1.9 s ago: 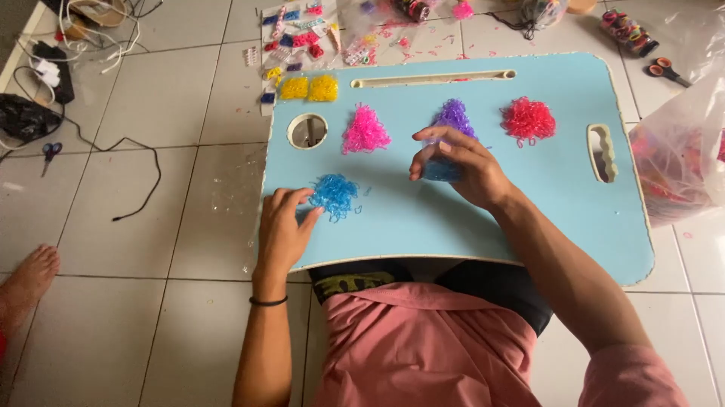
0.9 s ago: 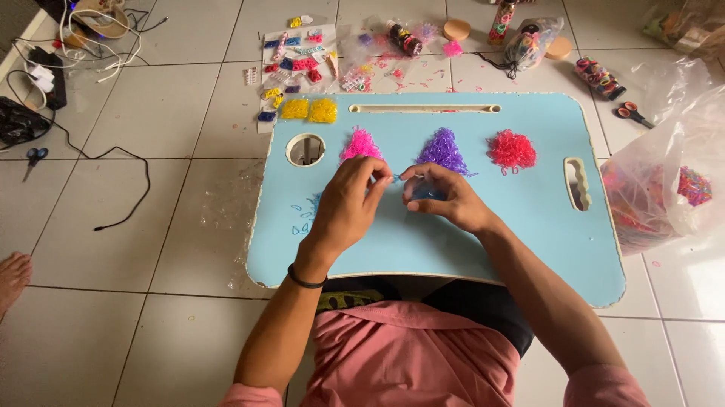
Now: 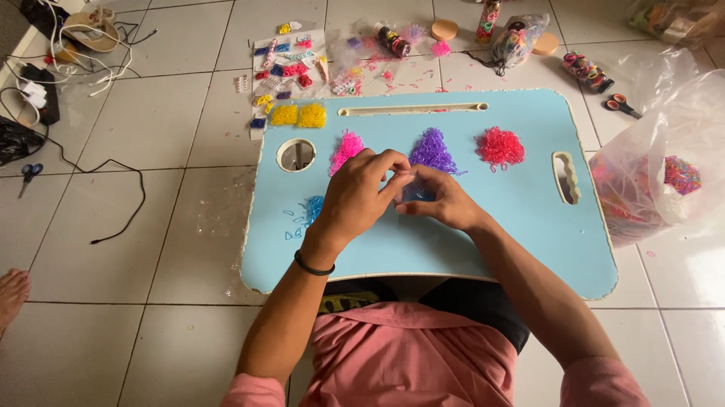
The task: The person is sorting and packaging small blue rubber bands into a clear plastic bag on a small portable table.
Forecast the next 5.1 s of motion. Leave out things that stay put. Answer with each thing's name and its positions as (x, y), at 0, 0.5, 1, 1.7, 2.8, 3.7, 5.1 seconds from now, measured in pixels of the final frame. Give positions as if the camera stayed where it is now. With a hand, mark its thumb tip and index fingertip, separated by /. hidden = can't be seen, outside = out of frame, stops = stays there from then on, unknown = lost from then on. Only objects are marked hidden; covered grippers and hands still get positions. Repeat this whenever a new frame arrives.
small clear plastic bag of blue rubber bands: (413, 190) (405, 188) (392, 188) (388, 192) (394, 202) (390, 200) (423, 191)
left hand: (404, 178)/(405, 174) (398, 183)/(387, 185) (391, 190)/(381, 193) (389, 199)/(385, 194) (390, 212)/(387, 206) (381, 208)/(381, 207) (317, 213)/(317, 207)
right hand: (396, 213)/(396, 190) (399, 207)/(388, 189) (395, 203)/(396, 200) (398, 202)/(395, 194) (402, 210)/(403, 208) (397, 210)/(398, 208) (413, 188)/(403, 181)

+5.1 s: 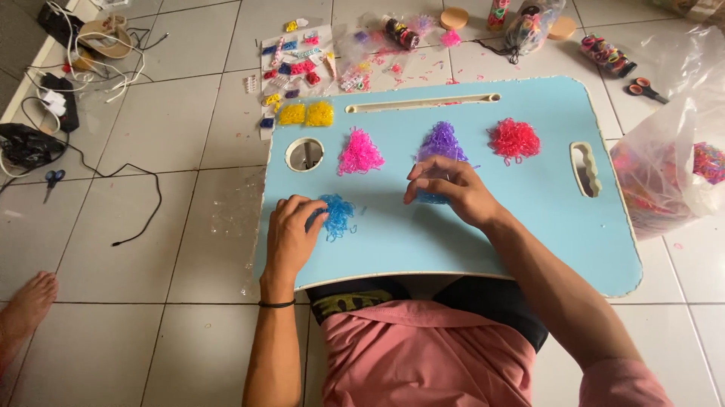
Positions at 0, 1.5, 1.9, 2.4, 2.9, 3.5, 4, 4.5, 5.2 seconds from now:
small clear plastic bag of blue rubber bands: (432, 189) (422, 194) (415, 198) (419, 193) (395, 195) (390, 197) (389, 202) stops
left hand: (326, 213)/(326, 207) (343, 191)/(345, 191) (401, 182)/(403, 182) (400, 174)/(389, 163) (393, 202)/(391, 198) (392, 214)/(387, 205) (388, 214)/(386, 211) (386, 216)/(383, 210) (392, 216)/(387, 218)
right hand: (421, 185)/(411, 179) (406, 207)/(399, 199) (400, 214)/(400, 207) (407, 205)/(401, 200) (401, 210)/(402, 200) (400, 212)/(402, 210) (398, 221)/(398, 212) stops

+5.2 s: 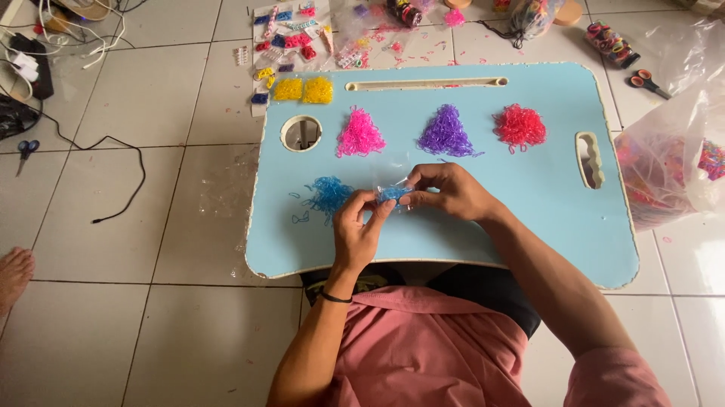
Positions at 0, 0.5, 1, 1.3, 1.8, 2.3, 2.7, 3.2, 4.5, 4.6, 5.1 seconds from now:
small clear plastic bag of blue rubber bands: (393, 189) (425, 214) (430, 186) (430, 184) (430, 189) (419, 193) (416, 189) (420, 191) (409, 168) (405, 170) (411, 203)
left hand: (394, 201)/(389, 202) (415, 224)/(416, 211) (333, 199)/(323, 190) (323, 192)/(320, 192) (319, 187)/(321, 185) (401, 181)/(405, 182) (406, 172)/(400, 179) (416, 173)/(405, 183) (410, 169)/(395, 153) (418, 180)/(402, 172) (413, 206)/(406, 197)
right hand: (404, 204)/(404, 197) (436, 225)/(388, 202) (420, 194)/(403, 187) (420, 190)/(404, 182) (416, 192)/(403, 186) (407, 212)/(402, 196) (406, 212)/(408, 200) (408, 209)/(415, 201) (414, 179)/(407, 175) (412, 178)/(406, 177) (414, 183)/(409, 182)

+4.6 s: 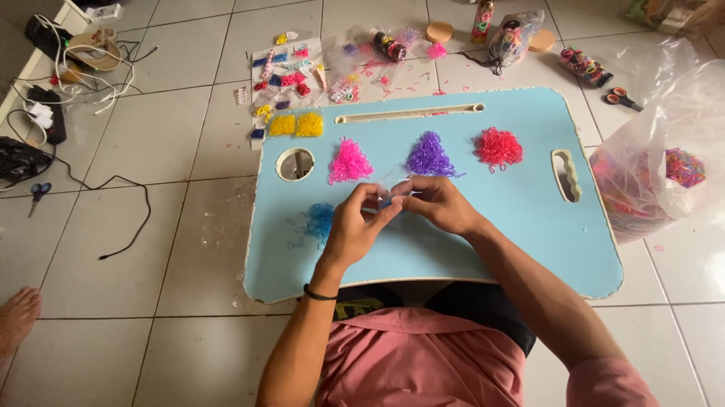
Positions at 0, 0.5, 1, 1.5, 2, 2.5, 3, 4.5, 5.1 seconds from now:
small clear plastic bag of blue rubber bands: (389, 196) (396, 226) (385, 213) (380, 203) (380, 202) (378, 207) (379, 207) (393, 221) (380, 209)
left hand: (401, 205)/(386, 197) (398, 230)/(391, 220) (389, 224)/(384, 220) (376, 219)/(375, 216) (376, 217)/(377, 218) (376, 221)/(374, 216) (375, 219)/(375, 213) (393, 230)/(390, 221) (375, 220)/(373, 215)
right hand: (396, 203)/(390, 202) (398, 208)/(394, 207) (397, 192)/(395, 172) (388, 226)/(388, 217) (389, 219)/(391, 217) (388, 222)/(389, 215) (388, 221)/(386, 208) (396, 201)/(392, 195) (390, 219)/(388, 213)

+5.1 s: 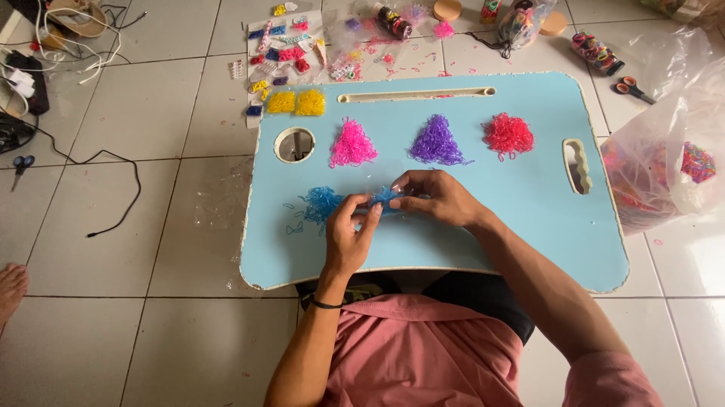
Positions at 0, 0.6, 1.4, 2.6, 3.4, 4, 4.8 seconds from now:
small clear plastic bag of blue rubber bands: (384, 196) (385, 194) (410, 193) (423, 179) (416, 189) (428, 188) (395, 172)
left hand: (379, 207)/(376, 201) (382, 208)/(379, 201) (388, 211)/(378, 194) (312, 212)/(308, 211) (416, 174)/(412, 176) (426, 200)/(414, 190) (391, 185)/(386, 181)
right hand: (395, 206)/(393, 199) (396, 208)/(393, 198) (398, 190)/(389, 184) (397, 193)/(400, 179) (393, 208)/(400, 194) (416, 178)/(404, 175) (401, 192)/(402, 181)

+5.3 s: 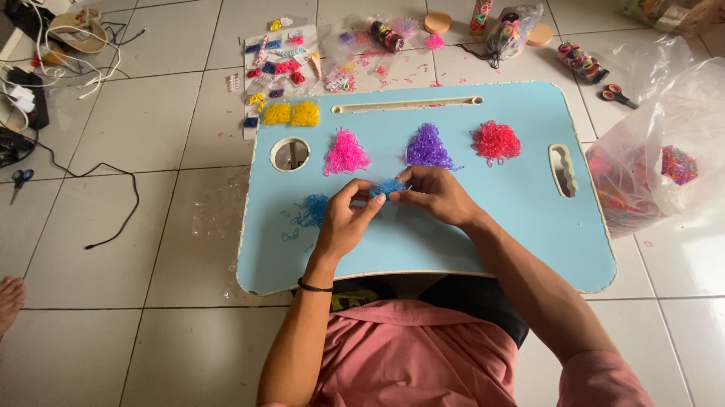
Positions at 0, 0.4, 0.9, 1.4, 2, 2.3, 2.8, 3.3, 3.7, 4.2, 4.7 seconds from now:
small clear plastic bag of blue rubber bands: (387, 182) (387, 186) (409, 199) (415, 194) stops
left hand: (382, 198)/(379, 193) (383, 200)/(380, 197) (402, 212)/(399, 204) (308, 219)/(301, 214) (305, 226)/(298, 201) (304, 216)/(305, 212) (310, 198)/(312, 200) (420, 184)/(416, 181) (415, 174)/(420, 160) (294, 245)/(277, 211) (303, 219)/(309, 214)
right hand: (394, 199)/(394, 191) (395, 201)/(393, 192) (399, 211)/(379, 187) (401, 189)/(398, 187) (403, 189)/(397, 189) (405, 190)/(400, 190) (399, 195)/(396, 194) (393, 213)/(396, 205) stops

